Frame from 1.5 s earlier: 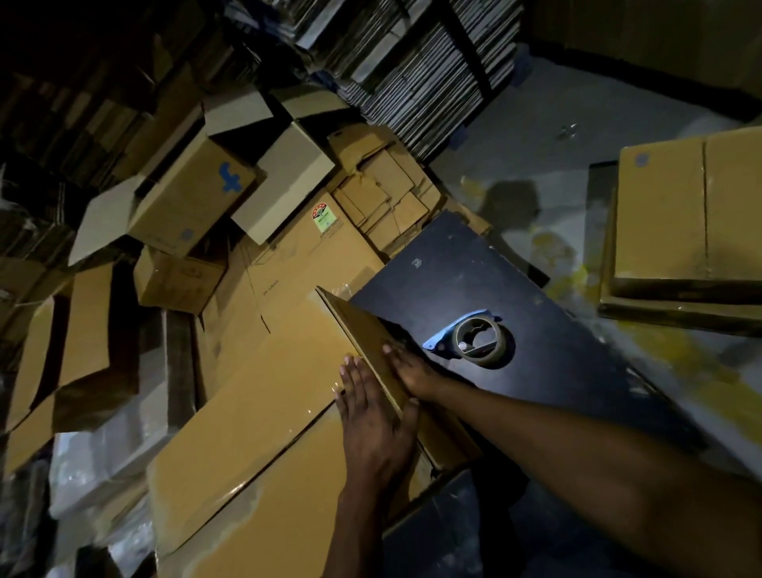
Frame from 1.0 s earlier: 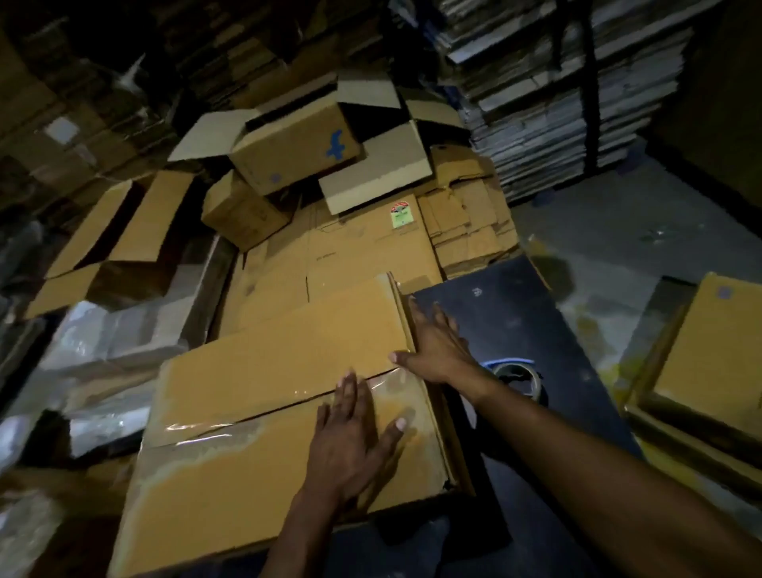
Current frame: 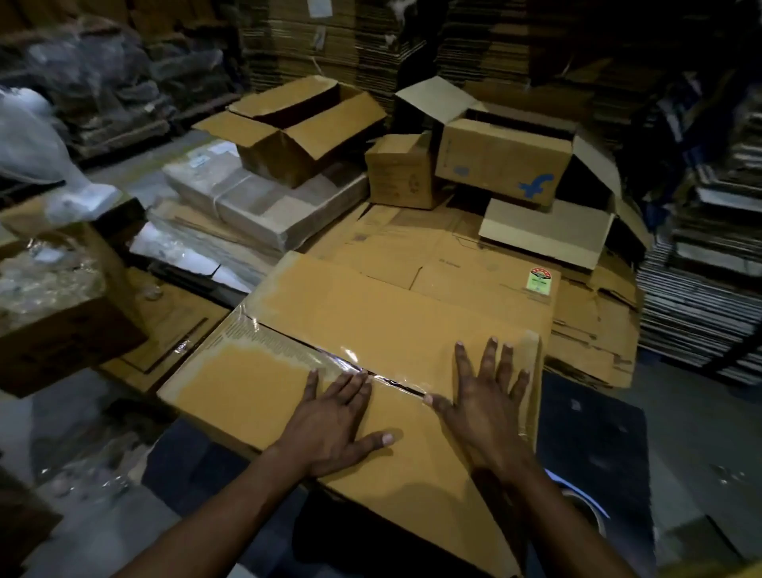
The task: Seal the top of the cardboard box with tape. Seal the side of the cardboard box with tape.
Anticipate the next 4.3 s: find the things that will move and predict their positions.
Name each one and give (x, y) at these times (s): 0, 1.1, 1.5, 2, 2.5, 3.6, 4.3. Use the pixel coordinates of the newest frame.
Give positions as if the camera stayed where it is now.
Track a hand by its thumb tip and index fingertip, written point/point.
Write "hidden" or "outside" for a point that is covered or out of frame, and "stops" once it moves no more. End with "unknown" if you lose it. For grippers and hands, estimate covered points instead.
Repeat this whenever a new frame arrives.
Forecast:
closed brown cardboard box: (363, 387) (331, 364) (321, 350) (339, 370) (347, 362) (388, 362) (389, 351)
blue tape dispenser with tape roll: (580, 503) (580, 503) (580, 503) (580, 503) (580, 503) (548, 488) (545, 509)
left hand: (388, 428)/(369, 372) (242, 346)/(242, 309) (239, 329)/(244, 311) (249, 309)/(266, 294) (399, 416)/(387, 352) (392, 486)/(408, 423) (402, 466)/(409, 417)
right hand: (426, 387)/(464, 338) (265, 305)/(296, 277) (252, 310)/(282, 281) (286, 302)/(323, 276) (463, 345)/(501, 322) (559, 462)/(560, 462) (561, 516)/(562, 496)

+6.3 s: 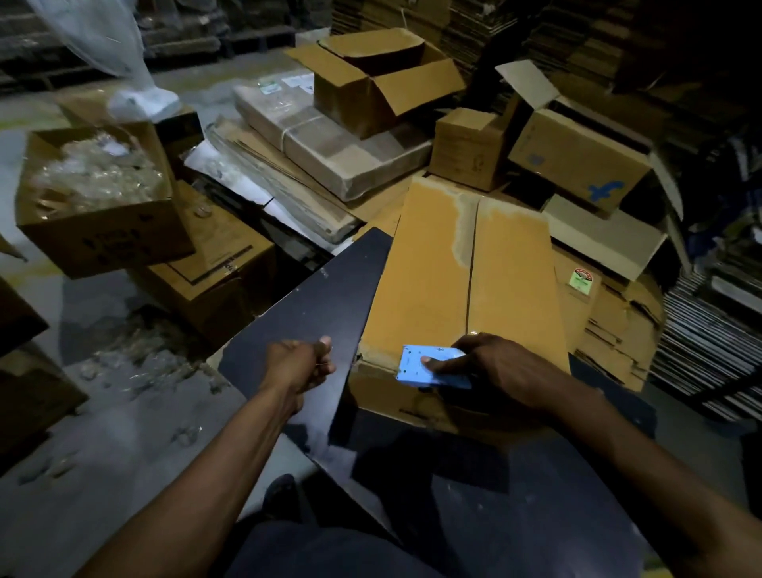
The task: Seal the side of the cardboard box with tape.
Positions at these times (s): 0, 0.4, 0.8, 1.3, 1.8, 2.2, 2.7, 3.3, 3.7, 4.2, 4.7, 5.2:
blue tape dispenser with tape roll: (446, 372) (440, 370) (424, 364) (424, 365) (426, 370) (446, 379) (498, 398) (503, 403) (562, 420) (633, 439) (667, 450) (701, 468)
left hand: (329, 336)/(327, 349) (344, 339)/(330, 353) (353, 349)/(344, 363) (358, 351)/(343, 385) (384, 381)/(388, 351) (375, 370)/(388, 349) (364, 371)/(386, 350) (435, 424)/(442, 366) (431, 420)/(442, 365) (474, 430)/(465, 370) (538, 473)/(535, 399) (544, 476)/(536, 400)
right hand: (447, 379)/(424, 355) (466, 358)/(447, 355) (437, 374)/(409, 348) (432, 372)/(409, 348) (431, 370)/(413, 356) (453, 384)/(432, 370) (485, 395)/(498, 388) (526, 411)/(481, 381) (538, 415)/(544, 403) (595, 418)/(600, 417) (618, 421)/(635, 442) (660, 448)/(687, 464)

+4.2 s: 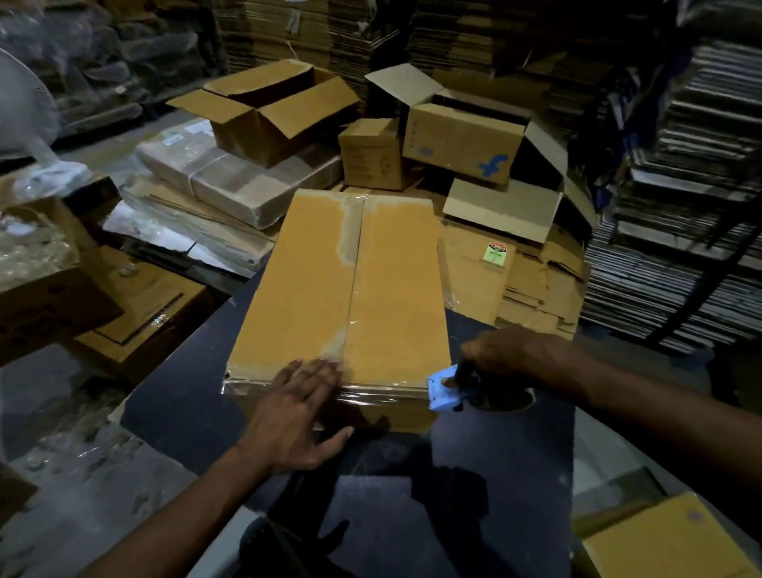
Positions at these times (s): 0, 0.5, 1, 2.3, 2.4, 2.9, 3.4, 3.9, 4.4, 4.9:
closed brown cardboard box: (348, 307) (345, 309) (351, 310) (368, 320) (367, 320) (363, 306) (369, 278) (384, 282) (389, 290) (383, 295)
blue tape dispenser with tape roll: (464, 389) (481, 391) (529, 400) (497, 459) (495, 462) (487, 470) stops
left hand: (349, 419)/(338, 363) (422, 446)/(413, 375) (425, 448)/(414, 376) (434, 372)/(444, 383) (431, 376)/(444, 385) (472, 334)/(485, 345) (467, 349)/(496, 346) stops
right hand: (451, 378)/(469, 376) (465, 376)/(494, 392) (520, 392)/(552, 401) (505, 446)/(476, 435) (502, 449)/(472, 438) (487, 426)/(492, 392) (463, 382)/(496, 362) (466, 392)/(501, 373) (505, 355)/(501, 350) (487, 368)/(490, 366)

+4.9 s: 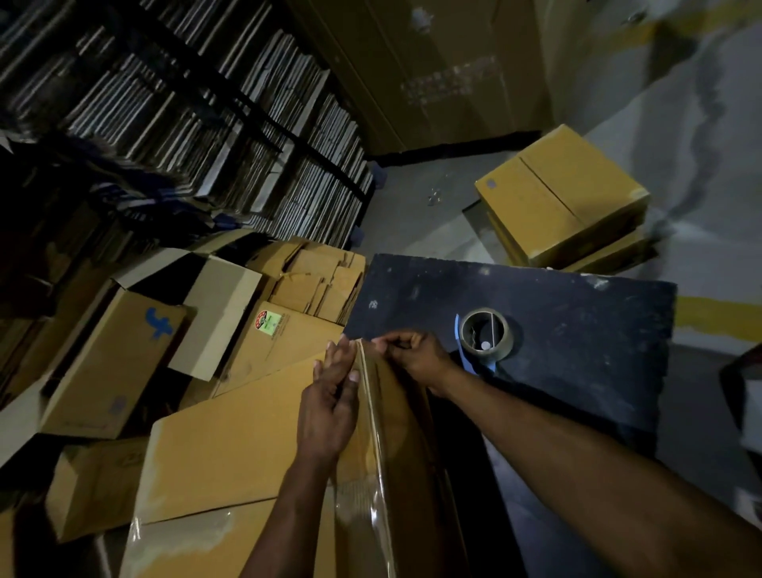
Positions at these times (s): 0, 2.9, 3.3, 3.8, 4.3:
closed brown cardboard box: (286, 477) (275, 550) (279, 534) (266, 539) (251, 537)
left hand: (355, 367)/(351, 335) (396, 577)/(331, 494) (386, 575)/(314, 494) outside/(346, 538) outside/(344, 540)
right hand: (376, 342)/(375, 338) (411, 548)/(352, 479) outside/(347, 483) (375, 564)/(341, 496) (365, 553)/(335, 498)

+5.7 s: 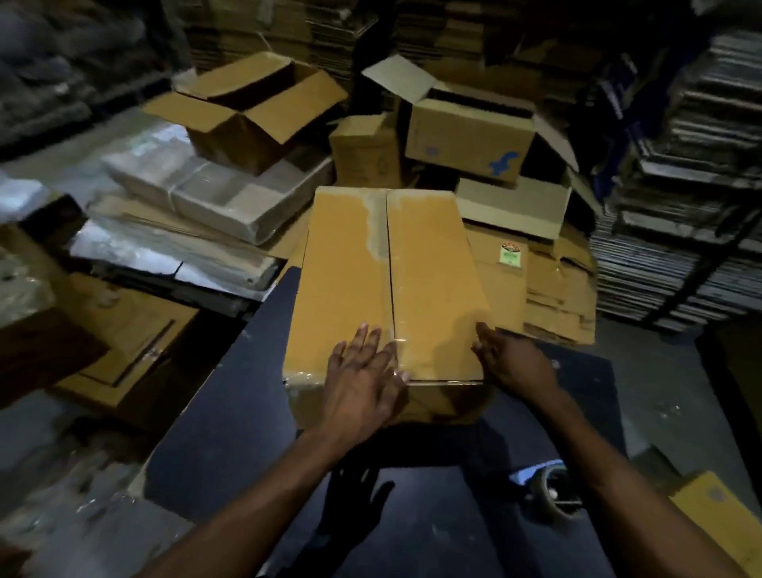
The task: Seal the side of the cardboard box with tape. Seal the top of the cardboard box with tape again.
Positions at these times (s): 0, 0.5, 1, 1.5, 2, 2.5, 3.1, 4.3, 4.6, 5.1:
closed brown cardboard box: (387, 304) (324, 335) (323, 325) (302, 324) (324, 332) (339, 322) (379, 308) stops
blue tape dispenser with tape roll: (551, 490) (551, 490) (551, 490) (551, 490) (551, 490) (551, 490) (551, 490) (468, 445) (392, 442) (349, 406)
left hand: (402, 366)/(391, 337) (375, 356)/(360, 334) (318, 398)/(324, 351) (350, 378)/(327, 346) (282, 342)/(272, 326) (367, 431)/(359, 383) (401, 412)/(397, 372) (409, 420)/(406, 423) (340, 398)/(379, 422) (324, 398)/(335, 398)
right hand: (476, 336)/(480, 319) (400, 353)/(393, 364) (425, 377)/(412, 338) (441, 331)/(452, 362) (388, 412)/(399, 449) (445, 382)/(435, 350) (550, 464)/(547, 419) (478, 436)/(464, 397) (405, 454)/(395, 397) (366, 420)/(350, 373)

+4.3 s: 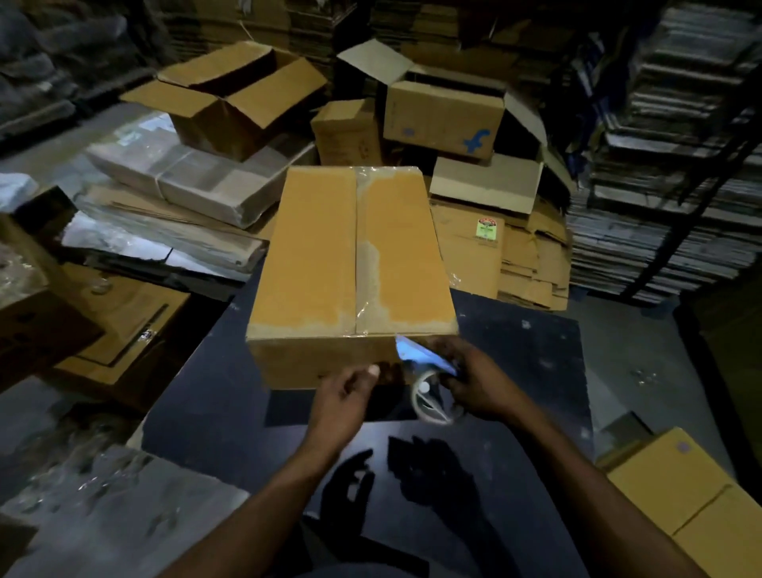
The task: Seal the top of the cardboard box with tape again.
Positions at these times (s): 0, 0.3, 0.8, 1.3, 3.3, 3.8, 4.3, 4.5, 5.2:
blue tape dispenser with tape roll: (431, 379) (342, 368) (296, 342) (252, 318) (278, 326) (323, 323) (340, 328) (376, 333) (411, 336)
left hand: (378, 358)/(378, 365) (315, 340)/(352, 363) (301, 342)/(311, 340) (237, 328)/(238, 334) unknown
right hand: (442, 374)/(429, 341) (370, 378)/(364, 336) (339, 358)/(323, 317) (311, 334)/(278, 280) (329, 313)/(322, 310) (343, 313)/(360, 306) (358, 324)/(379, 316) (385, 327)/(409, 323) (414, 327)/(435, 324)

